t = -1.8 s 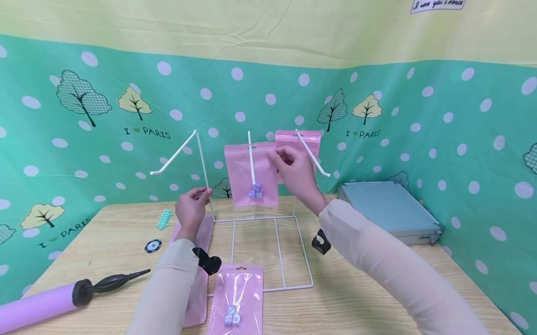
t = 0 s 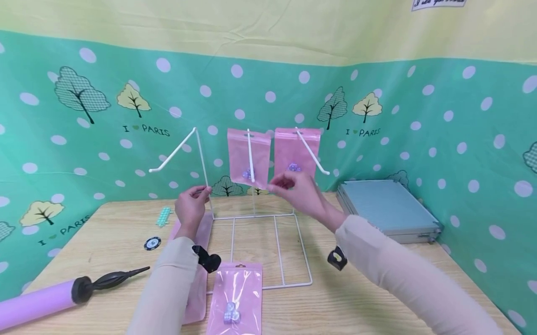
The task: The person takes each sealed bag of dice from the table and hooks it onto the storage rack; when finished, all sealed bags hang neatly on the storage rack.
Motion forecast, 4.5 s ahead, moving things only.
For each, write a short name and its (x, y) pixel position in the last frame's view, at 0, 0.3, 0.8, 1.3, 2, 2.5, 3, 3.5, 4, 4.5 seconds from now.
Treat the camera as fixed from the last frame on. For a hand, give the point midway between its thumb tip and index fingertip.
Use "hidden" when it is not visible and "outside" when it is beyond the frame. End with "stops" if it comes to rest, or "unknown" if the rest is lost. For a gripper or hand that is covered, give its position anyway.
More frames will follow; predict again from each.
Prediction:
pink sealed bag of dice: (237, 300) (237, 300) (237, 300) (236, 299) (236, 297) (246, 288) (274, 250) (268, 240) (260, 232) (256, 224)
right hand: (267, 189) (259, 229) (249, 270) (246, 276) (248, 278) (263, 263) (283, 229) (283, 214) (276, 201) (275, 191)

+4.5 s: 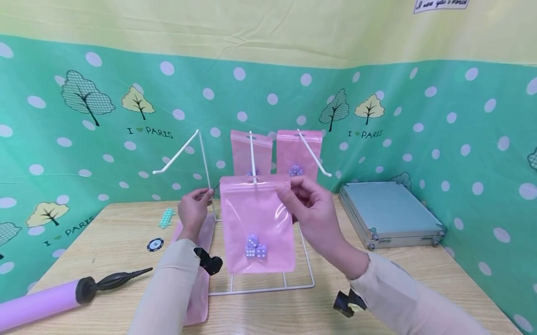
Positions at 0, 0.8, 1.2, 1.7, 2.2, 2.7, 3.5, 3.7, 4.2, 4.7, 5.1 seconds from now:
pink sealed bag of dice: (258, 224) (254, 212) (253, 204) (251, 196) (251, 185) (252, 180) (252, 172) (252, 170) (252, 164) stops
right hand: (277, 192) (269, 184) (268, 177) (265, 169) (265, 162) (264, 156) (264, 151) stops

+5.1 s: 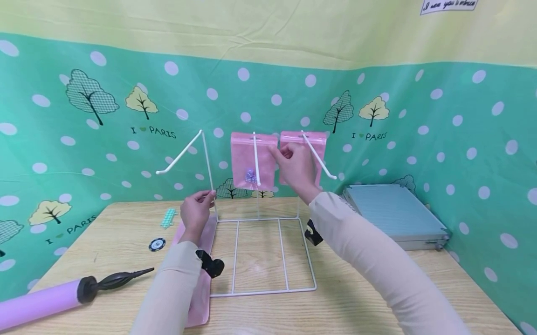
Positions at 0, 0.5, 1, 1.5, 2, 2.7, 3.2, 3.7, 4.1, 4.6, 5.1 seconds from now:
right hand: (269, 153) (277, 160) (288, 177) (303, 197) (310, 209) (302, 213) (296, 211) stops

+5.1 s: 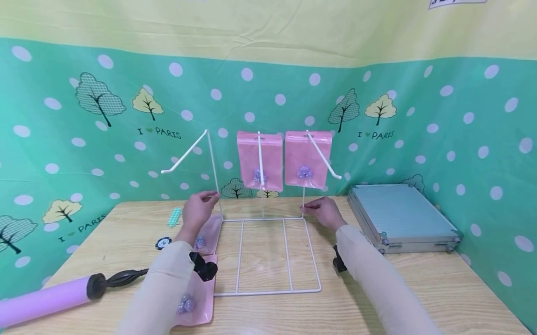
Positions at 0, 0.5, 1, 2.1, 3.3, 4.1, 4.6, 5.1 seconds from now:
pink sealed bag of dice: (197, 291) (197, 291) (197, 291) (197, 291) (181, 297) (177, 301) (183, 299) (191, 308)
left hand: (213, 195) (207, 206) (191, 232) (187, 264) (186, 273) (182, 265) (189, 262) (191, 263)

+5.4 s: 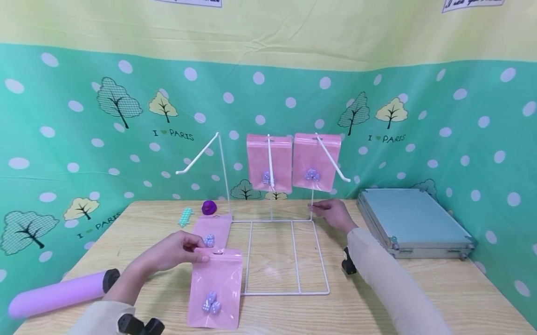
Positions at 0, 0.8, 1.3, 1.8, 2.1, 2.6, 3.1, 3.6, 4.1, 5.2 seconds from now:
pink sealed bag of dice: (216, 288) (217, 261) (207, 237) (194, 218) (189, 212) (188, 210) (193, 205) (199, 193) (203, 183) (212, 171)
left hand: (203, 262) (198, 242) (183, 216) (163, 191) (156, 180) (163, 174) (168, 179) (177, 170) (181, 160) (192, 149)

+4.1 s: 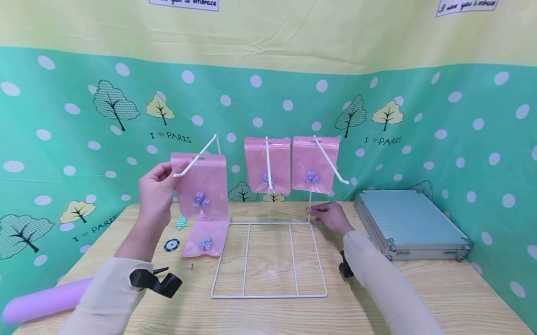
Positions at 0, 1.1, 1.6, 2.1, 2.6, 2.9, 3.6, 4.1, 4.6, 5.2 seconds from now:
pink sealed bag of dice: (201, 185) (209, 173) (212, 168) (214, 165) (216, 163) stops
left hand: (178, 162) (190, 152) (194, 147) (197, 145) (198, 144) (197, 145) (179, 168) (183, 201) (185, 224) (189, 232)

